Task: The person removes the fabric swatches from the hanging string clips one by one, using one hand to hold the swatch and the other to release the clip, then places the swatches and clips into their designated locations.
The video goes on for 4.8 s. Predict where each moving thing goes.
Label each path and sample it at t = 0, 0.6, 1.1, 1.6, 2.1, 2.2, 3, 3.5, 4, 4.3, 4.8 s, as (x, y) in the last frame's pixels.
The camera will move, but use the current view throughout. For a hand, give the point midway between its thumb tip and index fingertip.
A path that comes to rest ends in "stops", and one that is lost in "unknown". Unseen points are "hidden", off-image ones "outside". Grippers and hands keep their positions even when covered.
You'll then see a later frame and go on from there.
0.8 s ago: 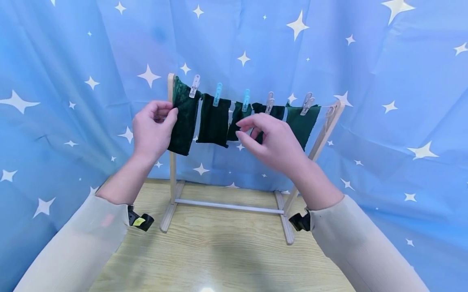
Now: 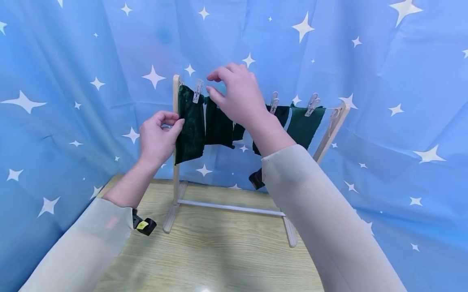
dark green fabric swatch: (191, 124) (189, 124) (188, 119) (189, 118) (180, 136) (176, 142) (154, 185) (139, 204) (133, 210) (129, 209) (136, 207)
translucent gray clothespin: (197, 91) (197, 93) (199, 91) (201, 88) (218, 84) (224, 87) (277, 169) (312, 211) (328, 229) (331, 234) (329, 230)
left hand: (187, 118) (186, 118) (187, 113) (187, 106) (182, 109) (181, 114) (172, 164) (152, 181) (141, 192) (135, 194) (137, 190)
right hand: (213, 84) (199, 86) (201, 86) (205, 83) (227, 81) (232, 85) (289, 170) (324, 211) (340, 229) (343, 234) (340, 234)

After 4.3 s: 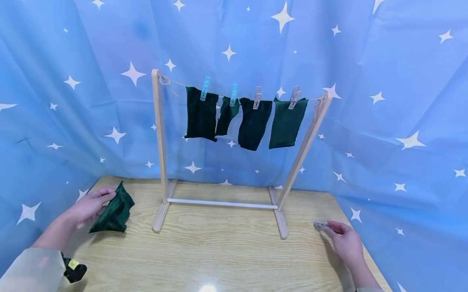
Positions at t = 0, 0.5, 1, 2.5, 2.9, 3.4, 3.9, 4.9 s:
dark green fabric swatch: (116, 211) (124, 209) (125, 208) (117, 213) (120, 216) stops
translucent gray clothespin: (321, 225) (319, 221) (316, 221) (317, 221) (317, 220) (312, 214) stops
left hand: (121, 195) (123, 191) (119, 201) (106, 210) (131, 198) (137, 195) stops
right hand: (332, 224) (330, 224) (327, 224) (327, 224) (326, 223) (321, 215) stops

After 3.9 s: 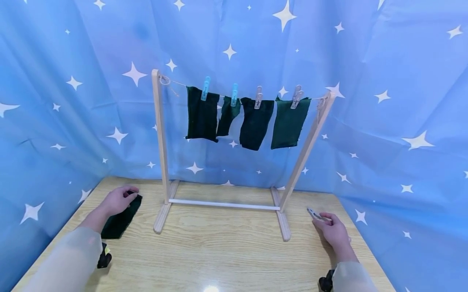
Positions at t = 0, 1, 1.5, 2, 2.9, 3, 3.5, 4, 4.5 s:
left hand: (143, 194) (139, 193) (132, 199) (127, 207) (126, 207) (126, 204) (137, 182) (165, 170) (187, 134)
right hand: (324, 216) (325, 217) (324, 217) (324, 218) (332, 216) (335, 214) (320, 198) (289, 174) (265, 145)

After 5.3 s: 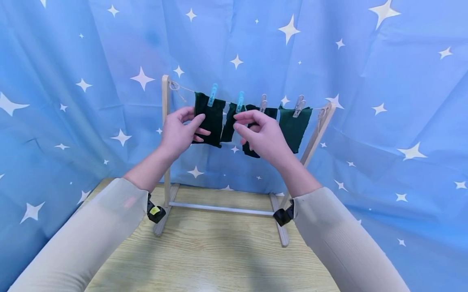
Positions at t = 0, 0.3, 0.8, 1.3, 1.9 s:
right hand: (240, 120) (226, 106) (214, 91) (215, 92) (219, 93)

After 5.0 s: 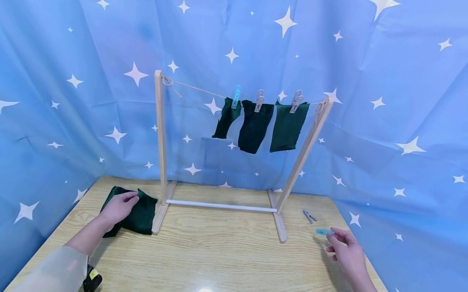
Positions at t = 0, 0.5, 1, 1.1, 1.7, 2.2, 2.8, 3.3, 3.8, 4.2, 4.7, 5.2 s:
turquoise clothespin: (325, 232) (321, 238) (316, 237) (316, 237) (316, 235) stops
left hand: (143, 194) (140, 198) (143, 229) (142, 231) (142, 230) (141, 230) (136, 237) (131, 232) (144, 221) (147, 218) (141, 221) (141, 221)
right hand: (336, 231) (333, 242) (326, 241) (326, 241) (325, 238) stops

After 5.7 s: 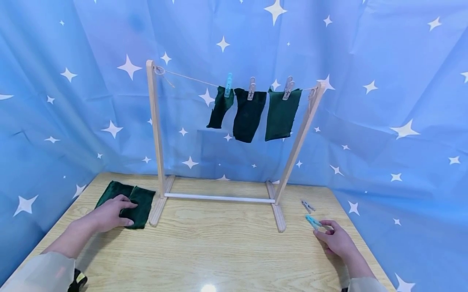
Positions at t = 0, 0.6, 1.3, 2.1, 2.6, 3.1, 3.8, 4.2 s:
narrow green fabric swatch: (221, 107) (221, 107) (221, 107) (221, 107) (222, 112) (222, 115) (220, 119) (213, 137)
turquoise clothespin: (228, 85) (228, 85) (228, 85) (228, 85) (228, 85) (227, 88) (233, 83) (252, 102)
left hand: (139, 215) (142, 206) (184, 184) (211, 120) (228, 98) (230, 103) (227, 112) (220, 124)
right hand: (323, 226) (323, 227) (307, 176) (257, 120) (233, 80) (229, 83) (239, 79) (260, 98)

